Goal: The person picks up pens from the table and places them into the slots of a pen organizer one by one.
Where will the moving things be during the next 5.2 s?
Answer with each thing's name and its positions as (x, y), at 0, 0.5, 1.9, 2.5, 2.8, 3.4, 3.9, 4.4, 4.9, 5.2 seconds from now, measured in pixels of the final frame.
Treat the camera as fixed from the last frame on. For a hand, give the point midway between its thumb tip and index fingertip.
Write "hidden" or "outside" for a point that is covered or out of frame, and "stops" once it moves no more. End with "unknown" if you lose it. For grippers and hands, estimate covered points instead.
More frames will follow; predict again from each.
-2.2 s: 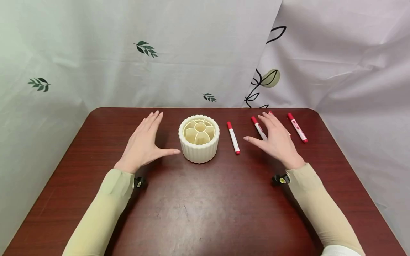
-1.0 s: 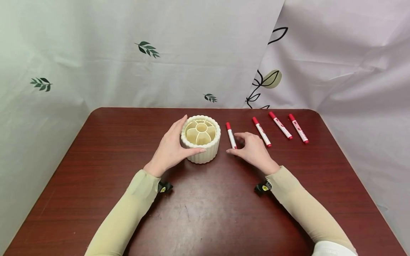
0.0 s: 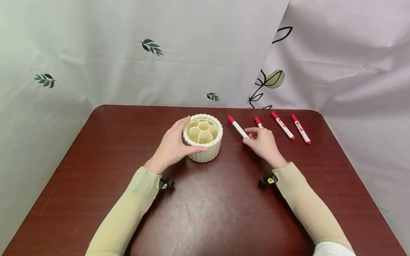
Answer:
white marker with red cap: (240, 129) (249, 108) (249, 98) (241, 97) (232, 100) (216, 117) (213, 121) (213, 119) stops
right hand: (243, 135) (257, 115) (262, 89) (253, 85) (239, 87) (216, 104) (209, 115) (211, 113) (226, 116) (245, 115)

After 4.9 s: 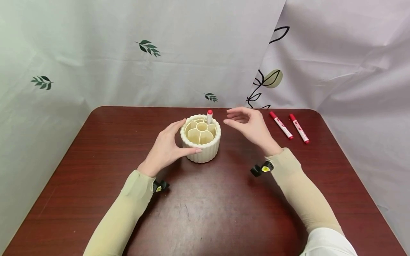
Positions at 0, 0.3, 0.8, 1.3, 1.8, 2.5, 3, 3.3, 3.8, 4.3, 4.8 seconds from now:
white marker with red cap: (262, 131) (262, 131) (262, 131) (262, 131) (262, 132) (261, 130) (262, 123) (259, 121) (255, 111) (248, 106) (244, 107)
right hand: (224, 117) (243, 115) (262, 123) (263, 132) (264, 138) (267, 136) (270, 125) (268, 120) (266, 109) (260, 102) (254, 95)

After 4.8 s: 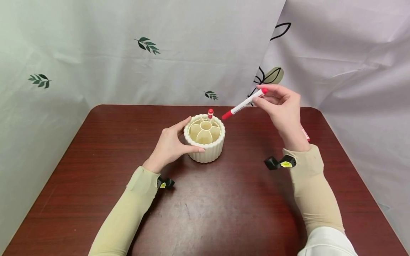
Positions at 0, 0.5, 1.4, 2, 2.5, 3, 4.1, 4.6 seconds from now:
white marker with red cap: (245, 104) (233, 108) (219, 121) (220, 121) (219, 122) (213, 119) stops
right hand: (254, 92) (239, 95) (219, 111) (216, 115) (215, 116) (221, 115) (259, 115) (273, 115)

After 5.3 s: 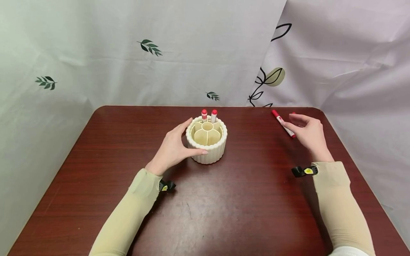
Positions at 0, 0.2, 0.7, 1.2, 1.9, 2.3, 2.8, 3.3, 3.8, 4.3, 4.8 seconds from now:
white marker with red cap: (283, 124) (283, 124) (283, 124) (284, 123) (283, 122) (282, 121) (275, 117) (271, 117) (267, 118) (263, 111) (253, 105)
right hand: (286, 119) (288, 120) (286, 125) (286, 129) (287, 129) (289, 126) (288, 120) (283, 113) (278, 111) (275, 103) (266, 96)

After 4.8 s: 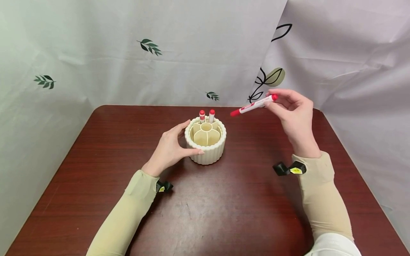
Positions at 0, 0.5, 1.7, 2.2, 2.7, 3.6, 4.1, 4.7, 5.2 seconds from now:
white marker with red cap: (254, 105) (242, 107) (222, 123) (220, 125) (220, 125) (217, 115) stops
right hand: (266, 96) (253, 95) (219, 111) (217, 119) (220, 121) (250, 122) (252, 122) (269, 115) (293, 113)

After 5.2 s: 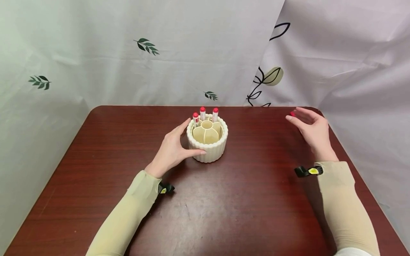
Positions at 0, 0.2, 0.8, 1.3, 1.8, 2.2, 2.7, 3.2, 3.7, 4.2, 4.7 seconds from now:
white marker with red cap: (293, 114) (293, 114) (293, 114) (301, 126) (302, 125) (305, 119) (297, 109) (291, 108) (286, 101) (274, 102) (268, 104)
right hand: (291, 112) (298, 114) (303, 124) (304, 132) (305, 132) (307, 124) (305, 113) (299, 105) (295, 98) (284, 98) (276, 100)

